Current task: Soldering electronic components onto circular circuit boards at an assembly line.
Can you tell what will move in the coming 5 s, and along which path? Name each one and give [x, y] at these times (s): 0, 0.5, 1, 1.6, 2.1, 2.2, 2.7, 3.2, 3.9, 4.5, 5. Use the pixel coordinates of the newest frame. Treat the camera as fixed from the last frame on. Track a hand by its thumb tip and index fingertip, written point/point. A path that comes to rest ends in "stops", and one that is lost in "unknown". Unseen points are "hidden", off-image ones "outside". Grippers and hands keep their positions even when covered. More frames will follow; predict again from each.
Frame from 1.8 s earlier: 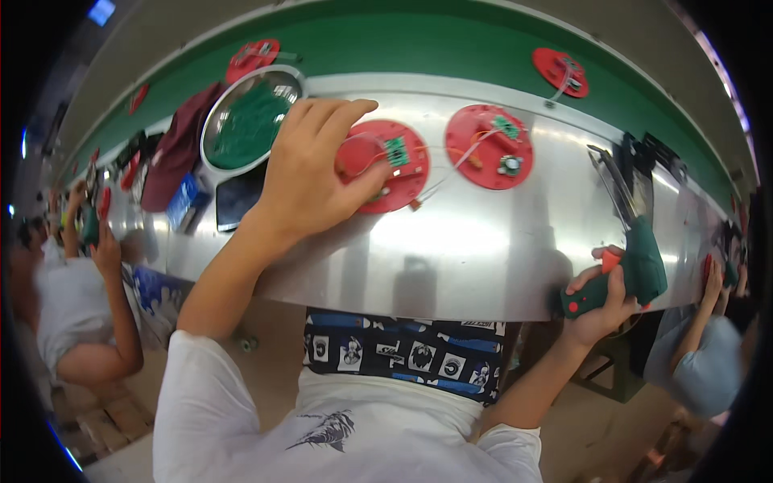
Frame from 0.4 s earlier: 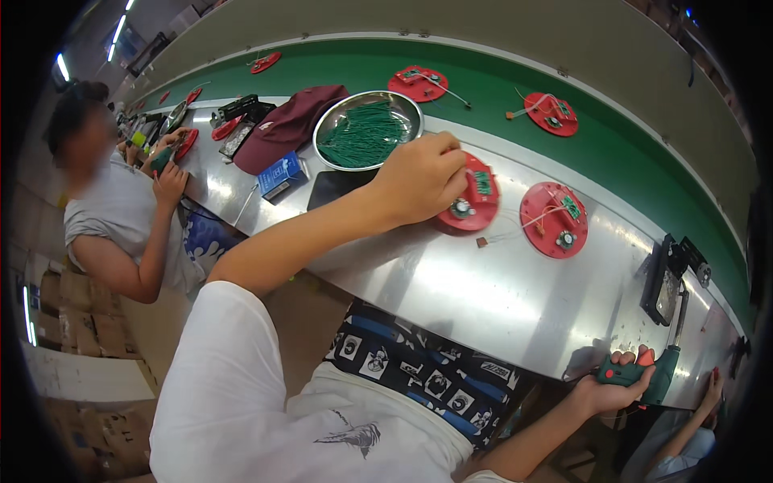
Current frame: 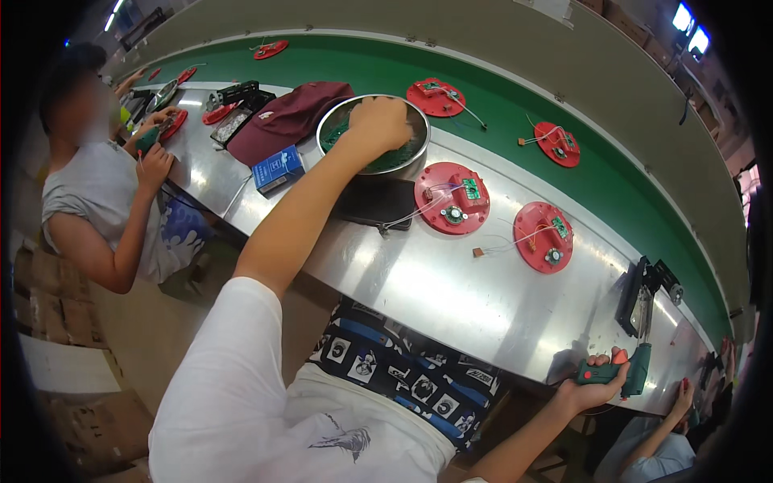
green soldering gun: [634, 367] [637, 365] [637, 363] [637, 365] [636, 361] [636, 364] [636, 360] [557, 329] [573, 315] [576, 321] [573, 325]
red disc with circuit board: [452, 198] [452, 198] [452, 198] [452, 198] [456, 199] [459, 200] [471, 236] stops
left hand: [402, 123]/[390, 118] [398, 99]/[399, 97] [403, 85]/[409, 86] [405, 106]/[403, 99] [480, 185]/[456, 160] [475, 202]/[450, 175] [476, 199]/[490, 191] [464, 239]/[467, 232] [463, 237]/[466, 231] [468, 223]/[478, 209] [462, 224]/[465, 223]
right hand: [627, 364]/[620, 348] [628, 364]/[621, 349] [627, 365]/[619, 350] [629, 365]/[621, 349] [630, 359]/[617, 343] [628, 361]/[615, 347] [622, 361]/[617, 341] [523, 343]/[533, 319] [546, 333]/[554, 302] [548, 336]/[561, 305] [537, 339]/[551, 305]

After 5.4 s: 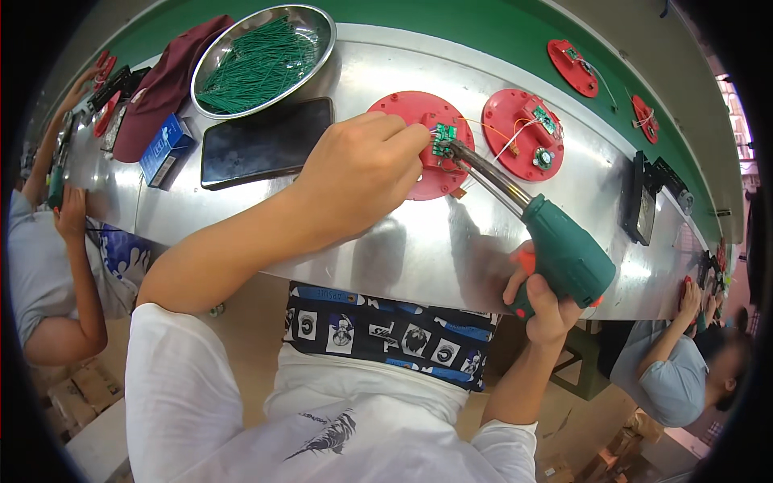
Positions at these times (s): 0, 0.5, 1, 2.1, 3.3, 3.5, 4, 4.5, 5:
green soldering gun: [566, 251] [578, 237] [632, 273] [597, 277] [619, 258] [624, 259] [623, 256] [657, 352] [641, 335]
red disc with circuit board: [419, 144] [418, 144] [420, 144] [435, 147] [424, 144] [426, 147] [422, 142] [548, 95] [626, 74]
red disc with circuit board: [572, 68] [572, 68] [572, 68] [572, 68] [572, 68] [572, 68] [572, 68] [572, 68] [660, 158]
left hand: [413, 154]/[408, 153] [412, 157]/[407, 156] [411, 154]/[411, 153] [404, 144]/[411, 139] [410, 148]/[416, 142] [408, 147]/[415, 142] [402, 146]/[410, 139] [457, 77]/[483, 32] [644, 137]/[655, 132]
right hand: [531, 279]/[541, 233] [551, 266]/[548, 223] [609, 283]/[604, 255] [566, 295]/[577, 253] [594, 273]/[585, 245] [598, 271]/[586, 244] [599, 269]/[588, 242] [644, 335]/[643, 308] [639, 319]/[632, 305]

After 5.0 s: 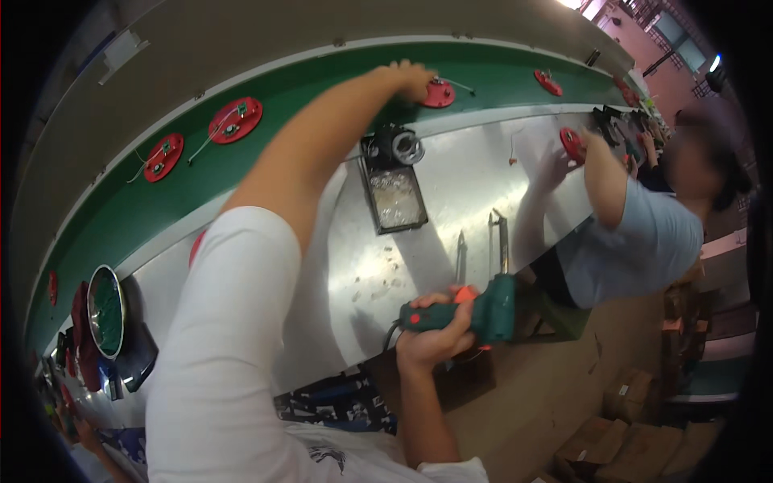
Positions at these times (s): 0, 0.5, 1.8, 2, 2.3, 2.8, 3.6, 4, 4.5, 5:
green soldering gun: [495, 308] [504, 299] [346, 265] [363, 270] [361, 263] [376, 254] [386, 256] [372, 258] [367, 262] [339, 267]
red disc with circuit board: [435, 93] [312, 196] [291, 260] stops
red disc with circuit board: [163, 157] [163, 157] [204, 347] stops
left hand: [412, 88]/[425, 69] [301, 203]/[311, 177] [204, 350]/[197, 343] [176, 328]/[171, 317] [121, 283]/[121, 275] [114, 277]/[116, 268] [100, 281]/[100, 270] [87, 278]/[87, 268] [92, 275]/[89, 270] [89, 280]/[87, 280]
right hand: [474, 298]/[459, 286] [479, 291]/[462, 280] [330, 280]/[322, 276] [351, 278]/[336, 276] [353, 277]/[339, 276] [365, 266]/[353, 256] [375, 267]/[365, 262] [366, 273]/[351, 266] [361, 277]/[347, 273] [323, 283]/[322, 252]

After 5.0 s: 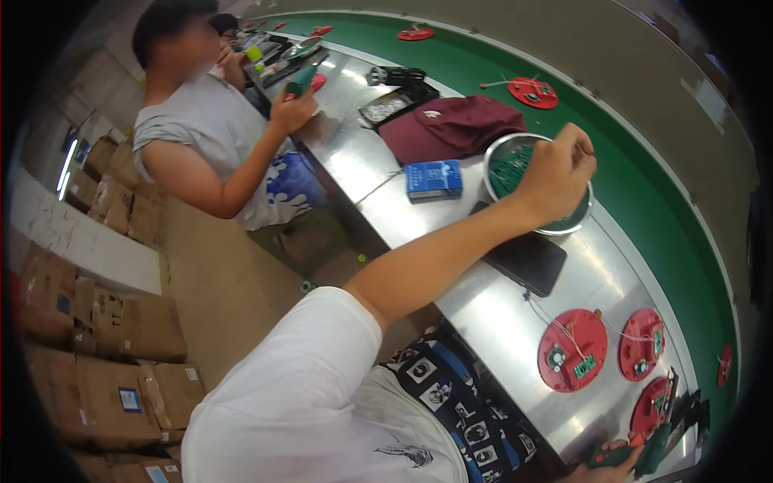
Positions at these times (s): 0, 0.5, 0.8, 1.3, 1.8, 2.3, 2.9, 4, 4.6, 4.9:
green soldering gun: [652, 449] [649, 463] [590, 480] [575, 476] [580, 473] outside [628, 474] [577, 472] outside [640, 459]
red disc with circuit board: [572, 350] [572, 350] [574, 352] [572, 349] [572, 350] [573, 351] [570, 347] [572, 347] [577, 346] [563, 336]
left hand: [590, 159]/[583, 152] [613, 211]/[613, 203] [566, 363]/[574, 362] [566, 355]/[571, 352] unknown
right hand: [644, 446]/[653, 427] [636, 460]/[641, 442] [565, 477]/[596, 452] [547, 474]/[574, 451] [549, 470]/[573, 451] outside/[597, 460] [614, 476]/[615, 455] [546, 468]/[570, 451] [587, 480]/[612, 458] [621, 457]/[631, 444]

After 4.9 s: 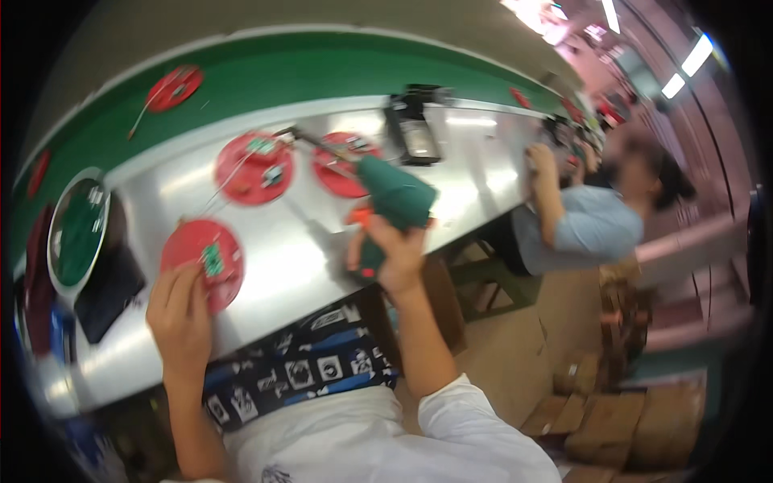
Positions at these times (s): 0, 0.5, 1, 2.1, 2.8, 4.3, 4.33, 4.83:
green soldering gun: [395, 193] [416, 184] [423, 189] [454, 200] [455, 213] [458, 190] [458, 190] [427, 219]
red disc with circuit board: [202, 266] [203, 259] [207, 279] [153, 102] hidden [341, 49] stops
red disc with circuit board: [175, 88] [175, 88] [175, 88] [175, 88] [271, 59] [230, 263] stops
left hand: [199, 280]/[199, 268] [198, 292]/[195, 240] [227, 336]/[209, 269] [161, 98]/[162, 86] [252, 42]/[249, 51] [89, 203]/[88, 202] [86, 195]/[85, 194] [165, 276]/[160, 261]
right hand: [372, 222]/[367, 204] [397, 195]/[380, 195] [408, 197]/[387, 195] [439, 211]/[413, 206] [435, 216]/[420, 205] [447, 195]/[421, 189] [446, 195]/[421, 190] [406, 243]/[386, 222]

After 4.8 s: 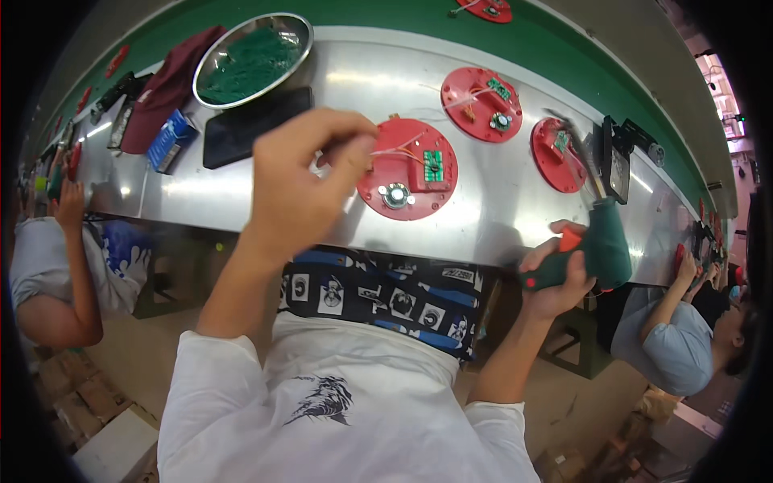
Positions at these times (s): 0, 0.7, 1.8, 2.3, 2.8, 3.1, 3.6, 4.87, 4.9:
green soldering gun: [606, 245] [539, 269] [546, 267] [594, 252] [614, 216] [618, 232] stops
red disc with circuit board: [406, 169] [407, 169] [406, 170] [407, 172] [438, 170] [399, 20] outside stops
red disc with circuit board: outside outside outside outside outside outside [488, 6] [411, 175] [408, 175]
left hand: [360, 142]/[364, 126] [410, 177]/[415, 167] [407, 182]/[414, 171] [407, 184]/[412, 172] [417, 192]/[432, 141] [388, 24]/outside [475, 18]/outside [407, 162]/[401, 144] [407, 159]/[399, 138]
right hand: [583, 254]/[571, 225] [503, 287]/[509, 255] [513, 291]/[517, 250] [569, 266]/[567, 229] [600, 221]/[580, 200] [605, 232]/[590, 211] [603, 232]/[592, 213] [609, 230]/[588, 213] [610, 230]/[589, 213]

